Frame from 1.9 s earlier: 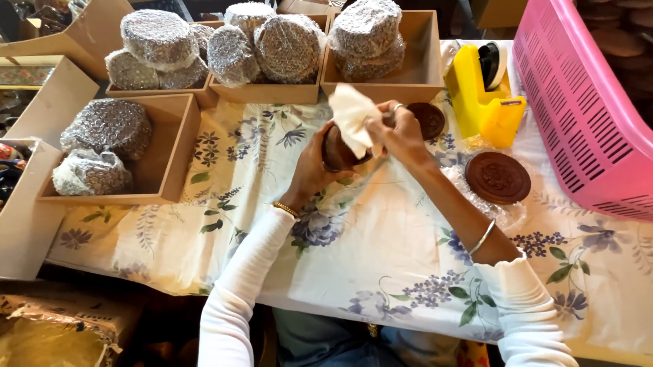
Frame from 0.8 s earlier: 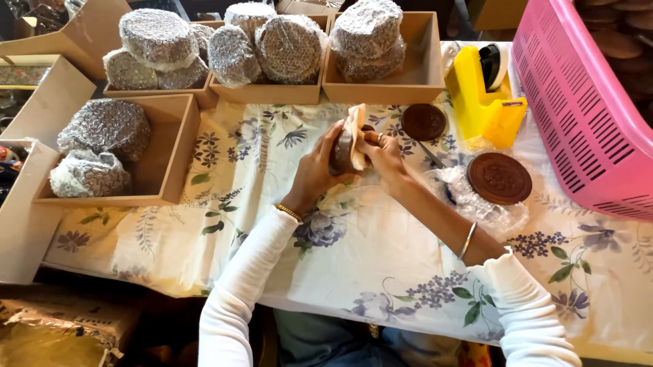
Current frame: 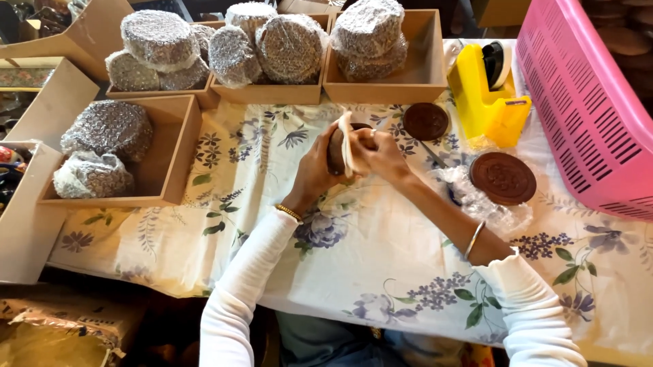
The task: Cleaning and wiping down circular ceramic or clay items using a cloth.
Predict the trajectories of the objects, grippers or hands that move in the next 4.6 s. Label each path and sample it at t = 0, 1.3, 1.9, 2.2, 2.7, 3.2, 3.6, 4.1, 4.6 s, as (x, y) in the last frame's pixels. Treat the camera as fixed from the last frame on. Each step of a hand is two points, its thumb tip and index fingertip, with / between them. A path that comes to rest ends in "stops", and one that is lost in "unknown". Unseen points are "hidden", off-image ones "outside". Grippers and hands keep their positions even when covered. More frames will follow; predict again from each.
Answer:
brown round bowl-shaped holder: (347, 149) (348, 147) (348, 148) (350, 145) (346, 144) (340, 152) (346, 160) (346, 170) (362, 164)
cream wiping cloth: (347, 141) (351, 157) (351, 150) (351, 147) (392, 109) (350, 139) (350, 152) (340, 161) (360, 137)
left hand: (356, 177)/(334, 122) (356, 180)/(336, 122) (356, 179)/(339, 123) (355, 178)/(336, 122) (352, 172)/(338, 137) (328, 148)/(331, 143) (349, 171)/(354, 149) (361, 187)/(364, 163) (379, 185)/(375, 170)
right hand: (353, 143)/(352, 137) (353, 157)/(349, 146) (358, 154)/(352, 147) (356, 158)/(361, 149) (408, 104)/(399, 99) (363, 144)/(368, 130) (357, 146)/(359, 118) (339, 169)/(339, 140) (361, 130)/(363, 110)

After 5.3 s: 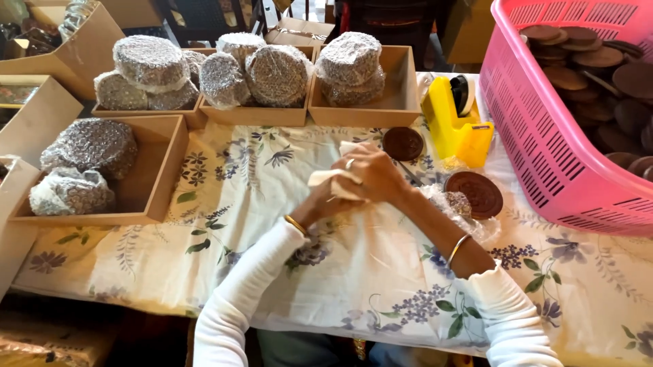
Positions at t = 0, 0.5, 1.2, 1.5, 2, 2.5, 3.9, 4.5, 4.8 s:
brown round bowl-shaped holder: (350, 186) (359, 180) (361, 175) (358, 175) (354, 180) (353, 179) (352, 176) (360, 181) (370, 175)
cream wiping cloth: (339, 179) (353, 150) (363, 151) (355, 144) (346, 162) (347, 161) (346, 158) (350, 153) (372, 139)
left hand: (360, 196)/(357, 185) (366, 199)/(355, 196) (369, 192)/(360, 188) (360, 196)/(357, 188) (361, 198)/(361, 193) (359, 200)/(353, 193) (322, 155)/(353, 150) (373, 201)/(370, 186) (370, 195)/(364, 181)
right hand: (337, 178)/(337, 169) (354, 154)/(359, 149) (362, 148)/(358, 144) (360, 152)/(360, 142) (345, 175)/(342, 164) (359, 155)/(359, 142) (344, 176)/(337, 149) (346, 163)/(355, 139) (367, 135)/(369, 135)

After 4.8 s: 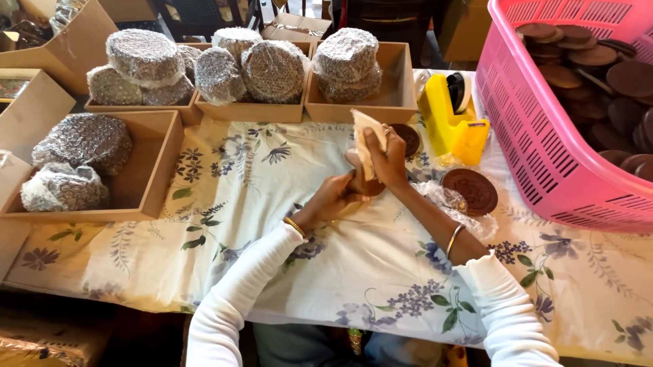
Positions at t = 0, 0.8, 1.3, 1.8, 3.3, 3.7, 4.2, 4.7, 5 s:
brown round bowl-shaped holder: (365, 177) (353, 181) (348, 180) (358, 182) (350, 185) (357, 172) (368, 178) (356, 176) (358, 176)
cream wiping cloth: (367, 141) (344, 170) (333, 169) (358, 164) (333, 178) (365, 160) (375, 154) (366, 152) (370, 160)
left hand: (365, 197)/(360, 183) (357, 194)/(360, 177) (352, 186)/(354, 168) (368, 197)/(365, 175) (362, 202)/(360, 177) (361, 202)/(357, 198) (371, 200)/(364, 166) (369, 189)/(351, 148) (371, 194)/(353, 156)
right hand: (363, 136)/(365, 137) (346, 161)/(340, 147) (340, 173)/(339, 150) (368, 143)/(365, 145) (338, 180)/(337, 154) (377, 149)/(370, 139) (388, 131)/(386, 149) (377, 138)/(374, 157) (377, 138)/(359, 150)

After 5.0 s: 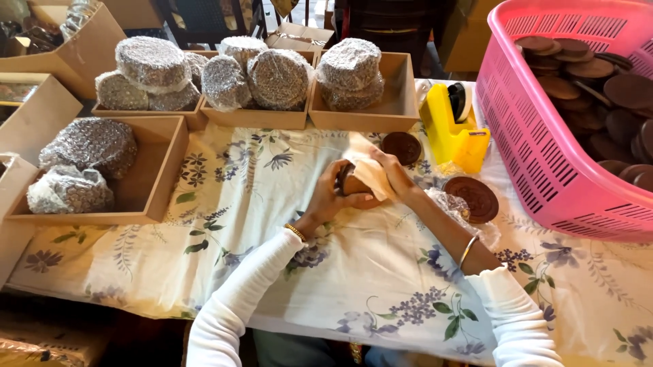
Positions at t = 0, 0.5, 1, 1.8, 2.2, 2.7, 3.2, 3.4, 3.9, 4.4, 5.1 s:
brown round bowl-shaped holder: (356, 181) (353, 190) (348, 200) (337, 198) (346, 197) (345, 194) (358, 187) (365, 179) (375, 190) stops
cream wiping cloth: (368, 166) (353, 172) (351, 191) (328, 193) (344, 186) (348, 173) (369, 167) (410, 131) (440, 112) (434, 149) (438, 124)
left hand: (369, 199)/(352, 161) (363, 207)/(350, 181) (355, 214)/(355, 197) (363, 210)/(353, 197) (360, 212)/(359, 189) (357, 206)/(354, 204) (364, 209)/(350, 196) (364, 200)/(345, 184) (363, 205)/(358, 163) (361, 196)/(349, 151) (383, 218)/(377, 172)
right hand: (375, 145)/(357, 156) (363, 159)/(362, 156) (353, 180)/(352, 166) (330, 187)/(335, 163) (344, 179)/(351, 176) (358, 167)/(360, 163) (377, 164)/(372, 152) (426, 124)/(424, 145) (447, 101)/(458, 93) (451, 130)/(460, 108) outside

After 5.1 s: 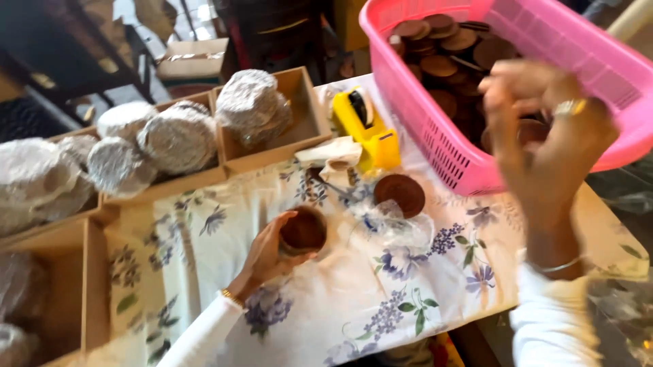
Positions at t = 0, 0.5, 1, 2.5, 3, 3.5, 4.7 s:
right hand: (495, 92)/(500, 83) (496, 100)/(520, 81) (515, 85)/(513, 72) (412, 159)/(399, 133) (446, 180)/(412, 166) (429, 168)/(410, 157) (416, 158)/(413, 138)

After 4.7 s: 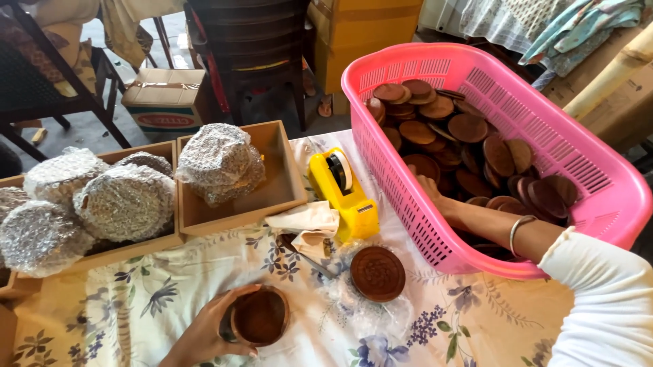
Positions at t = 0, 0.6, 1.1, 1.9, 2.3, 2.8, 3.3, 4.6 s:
cream wiping cloth: (307, 224) (307, 224) (307, 224) (307, 224) (305, 222) (301, 231) (223, 269) (225, 274)
small dark brown carved disc: (290, 242) (290, 242) (290, 242) (290, 242) (290, 242) (290, 242) (305, 235) (383, 278)
bunch of small brown discs: hidden hidden (419, 172) (335, 266) (329, 270) stops
left hand: (257, 357)/(259, 285) (259, 362)/(262, 290) (258, 362)/(259, 291) (257, 360)/(258, 290) (259, 361)/(258, 291) (243, 358)/(250, 285) (200, 272)/(203, 268) (206, 279)/(208, 271)
right hand: (406, 211)/(403, 190) (416, 158)/(417, 164) (411, 166)/(412, 148) (338, 265)/(323, 242) (334, 241)/(324, 233) (317, 225)/(300, 206) (292, 246)/(312, 229) (371, 307)/(392, 243)

